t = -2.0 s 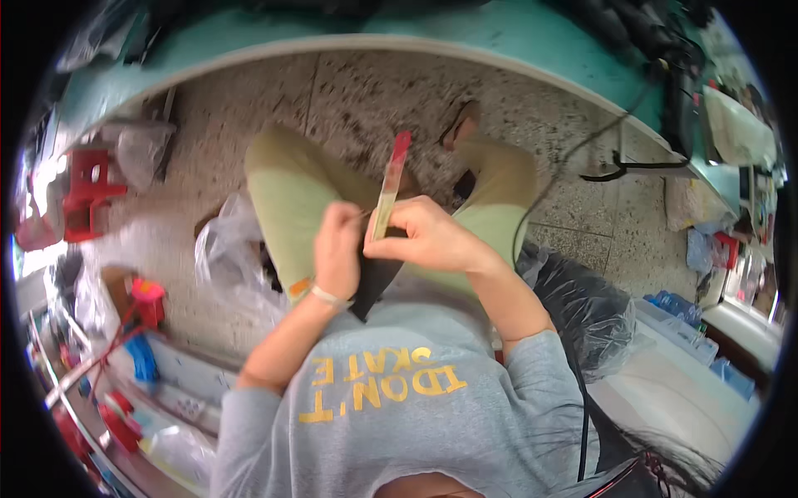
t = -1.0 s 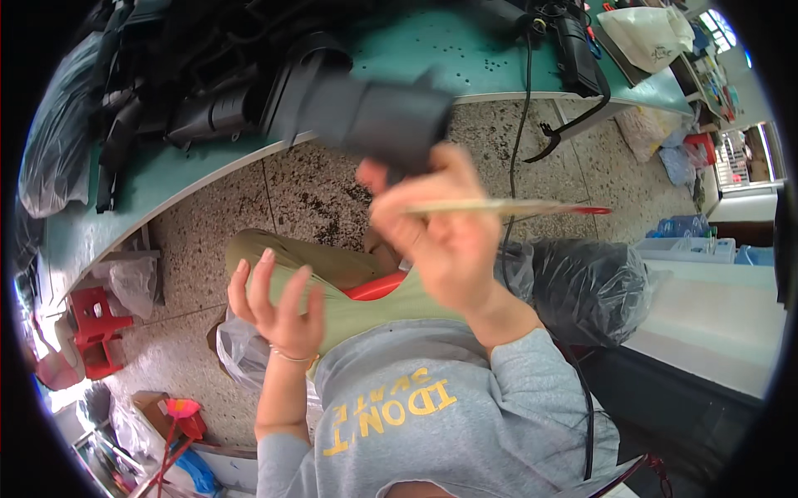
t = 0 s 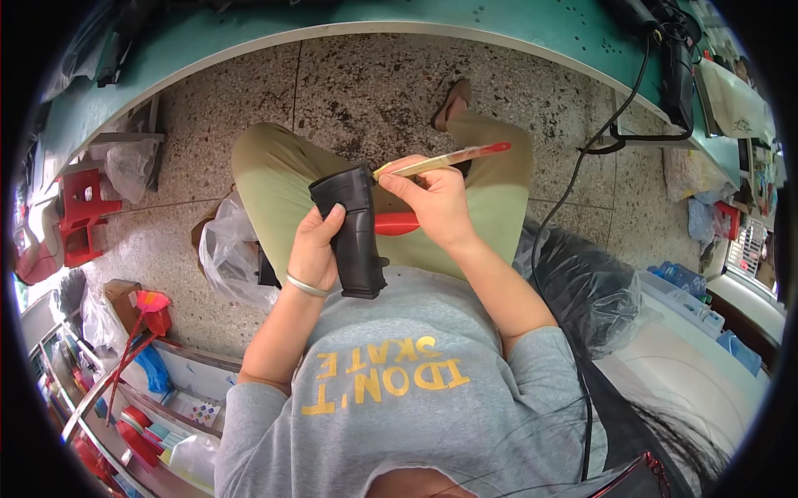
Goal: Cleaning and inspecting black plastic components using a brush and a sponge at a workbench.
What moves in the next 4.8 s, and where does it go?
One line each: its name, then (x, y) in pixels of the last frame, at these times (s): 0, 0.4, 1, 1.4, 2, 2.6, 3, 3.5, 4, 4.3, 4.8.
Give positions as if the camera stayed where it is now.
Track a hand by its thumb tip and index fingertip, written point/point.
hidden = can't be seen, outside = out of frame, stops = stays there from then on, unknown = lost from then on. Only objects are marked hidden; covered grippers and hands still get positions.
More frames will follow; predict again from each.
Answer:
thin hand tool with red end: (445, 161) (442, 158) (459, 166) (429, 152) (423, 185) (435, 184) (443, 184) (426, 174) (479, 182) (435, 167) (512, 156)
black plastic duct piece: (352, 230) (355, 230) (358, 230) (353, 226) (362, 242) (383, 252) (324, 205) (330, 199) (323, 190) (324, 193) (377, 208)
left hand: (339, 205)/(349, 196) (343, 205)/(352, 196) (347, 196)/(343, 206) (379, 212)/(366, 206) (375, 222)/(360, 221) (377, 233)/(367, 221) (344, 236)/(332, 199) (356, 227)/(335, 194) (353, 221)/(326, 180) (359, 226)/(328, 182) (361, 228)/(348, 193)
right hand: (384, 181)/(381, 173) (385, 180)/(381, 172) (407, 156)/(408, 151) (387, 193)/(384, 192) (389, 203)/(387, 200) (411, 162)/(412, 160) (390, 193)/(390, 189) (381, 203)/(379, 207) (421, 174)/(422, 168) (385, 196)/(383, 194) (441, 136)/(438, 132)

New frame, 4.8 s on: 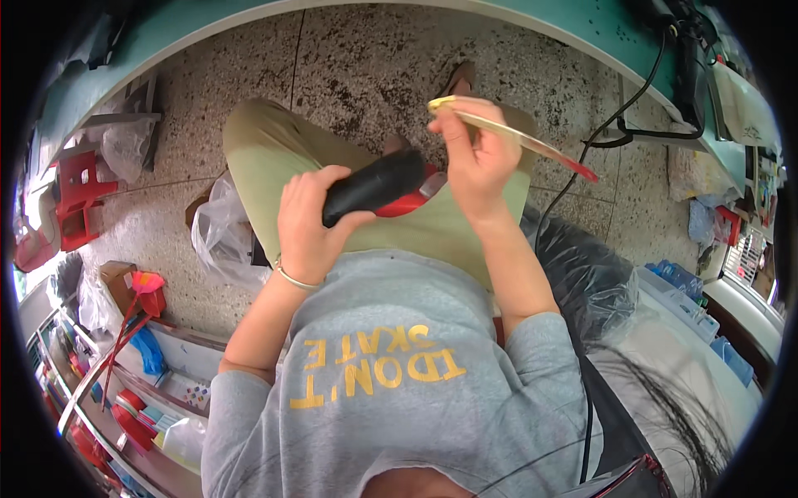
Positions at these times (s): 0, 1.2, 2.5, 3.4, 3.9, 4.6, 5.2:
thin hand tool with red end: (516, 137) (564, 103) (521, 116) (433, 137) (444, 120) (421, 132) (464, 126)
black plastic duct piece: (372, 187) (210, 235) hidden hidden hidden hidden hidden
black plastic duct piece: hidden hidden (352, 167) (342, 212) (336, 208) (342, 208) (321, 217)
left hand: (354, 207)/(341, 170) (204, 219)/(185, 188) (351, 161)/(346, 122) (334, 182)/(341, 176) (327, 174)/(336, 171) (368, 193)/(351, 193) (333, 240)/(331, 198)
right hand: (441, 113)/(438, 108) (507, 95)/(503, 94) (414, 139)/(410, 128) (373, 158)/(369, 151) (408, 116)/(409, 114) (376, 175)/(372, 170) (410, 145)/(407, 144)

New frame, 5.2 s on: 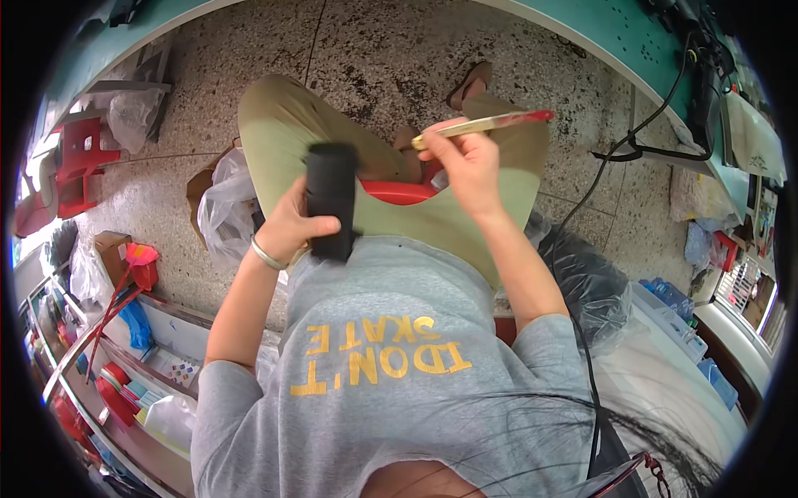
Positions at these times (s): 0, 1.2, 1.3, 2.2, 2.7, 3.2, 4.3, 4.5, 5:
thin hand tool with red end: (484, 124) (525, 136) (488, 150) (599, 138) (672, 143) (766, 164) (458, 138) (452, 135) (458, 153)
black plastic duct piece: (332, 200) (367, 178) (371, 191) (276, 202) hidden hidden hidden hidden hidden
black plastic duct piece: hidden hidden hidden hidden hidden (631, 4) (354, 197) (357, 201) (352, 196)
left hand: (343, 225)/(343, 183) (353, 187)/(318, 141) (355, 187)/(322, 144) (263, 203)/(249, 167) (246, 199)/(235, 193) (222, 139)/(207, 111) (353, 169)/(354, 157) stops
right hand: (428, 138)/(426, 136) (454, 119)/(457, 112) (422, 139)/(424, 132) (530, 96)/(531, 93) outside (669, 38)/(673, 39) (394, 150)/(394, 143) (391, 148)/(391, 144) (396, 153)/(399, 146)

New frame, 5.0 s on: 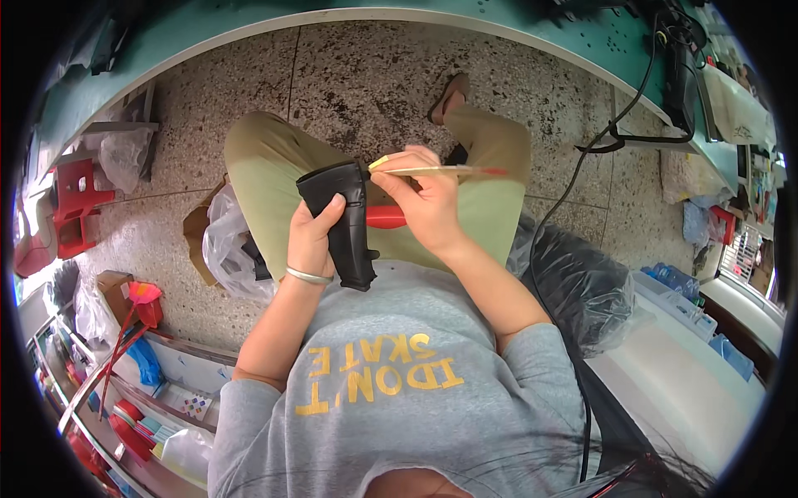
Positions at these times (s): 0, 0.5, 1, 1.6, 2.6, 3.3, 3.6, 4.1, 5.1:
thin hand tool with red end: (439, 172) (427, 166) (451, 134) (413, 147) (418, 150) (438, 186) (421, 169) (566, 105) (483, 260)
black plastic duct piece: (342, 223) (351, 231) (339, 218) (346, 225) (351, 224) (315, 190) (317, 188) (505, 107) (495, 258)
left hand: (338, 195)/(340, 185) (346, 197)/(347, 188) (318, 181)/(330, 185) (369, 207)/(350, 205) (371, 210)/(350, 212) (340, 226)/(325, 188) (347, 226)/(325, 183) (401, 176)/(382, 122) (501, 136)/(514, 125)
right hand: (379, 178)/(381, 171) (369, 177)/(370, 175) (410, 132)/(411, 129) (372, 189)/(368, 185) (376, 192)/(373, 190) (382, 193)/(382, 189) (373, 195)/(368, 193) (495, 117)/(495, 116) (476, 261)/(483, 258)

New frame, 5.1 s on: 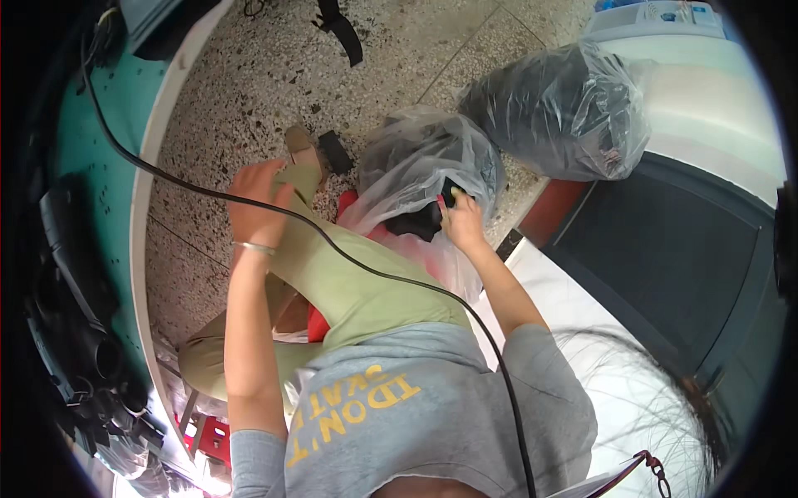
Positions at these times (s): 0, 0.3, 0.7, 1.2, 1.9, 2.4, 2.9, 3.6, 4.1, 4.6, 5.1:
thin hand tool with red end: (444, 209) (399, 144) (370, 170) (357, 174) (470, 147) (500, 174) (464, 205) (454, 204) (497, 270) (523, 269) (461, 185)
black plastic duct piece: (334, 152) (334, 152) (334, 152) (342, 149) (307, 155) (396, 230) (296, 172) (257, 375) (299, 273) (280, 293) (244, 380)
clear plastic bag of black parts: (421, 184) (421, 184) (421, 184) (421, 184) (421, 184) (436, 188) (404, 185) (449, 161) (457, 200) (466, 172) (450, 167)
left hand: (286, 191)/(281, 166) (285, 222)/(274, 198) (311, 237)/(300, 211) (317, 228)/(314, 220) (306, 164)/(300, 145) (394, 225)/(381, 211) (289, 160)/(286, 151) (244, 342)/(247, 318) (354, 275)/(373, 258) (341, 276)/(346, 264) (234, 346)/(220, 324)
right hand: (440, 217)/(441, 208) (372, 167)/(377, 164) (337, 177)/(345, 178) (335, 167)/(345, 175) (422, 169)/(424, 158) (479, 185)/(481, 183) (432, 217)/(432, 208) (493, 235)/(478, 232) (478, 303)/(466, 289) (494, 275)/(493, 271) (449, 215)/(448, 214)

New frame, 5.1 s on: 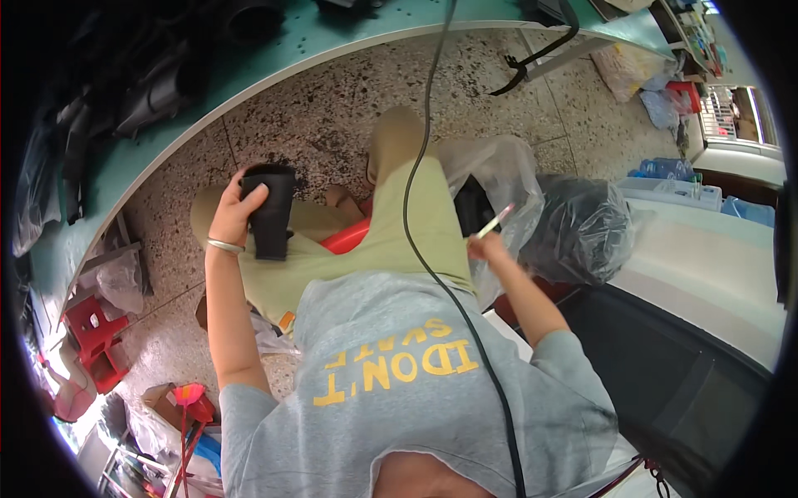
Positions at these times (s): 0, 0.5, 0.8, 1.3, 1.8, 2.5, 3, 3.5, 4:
thin hand tool with red end: (494, 222) (496, 309) (490, 322) (497, 302) (370, 195) (365, 171) (363, 186) (362, 164) (357, 156)
black plastic duct piece: (269, 210) (362, 193) (406, 202) (344, 203) (296, 210) (314, 234) (304, 245) stops
clear plastic bag of black parts: (493, 205) (516, 210) (520, 217) (516, 231) (488, 210) stops
left hand: (270, 187)/(269, 163) (395, 234)/(423, 230) (443, 262)/(467, 254) (392, 242)/(405, 234) (249, 176)/(278, 169) (286, 220)/(289, 206) (288, 223)/(288, 219) (294, 221)/(294, 217) (278, 218)/(292, 218)
right hand: (473, 238)/(470, 239) (446, 296)/(443, 294) (439, 309)/(435, 305) (470, 289)/(466, 285) (346, 222)/(340, 218) (330, 199)/(324, 196) (320, 198)/(317, 192) (320, 195)/(318, 192) (331, 160)/(329, 156)

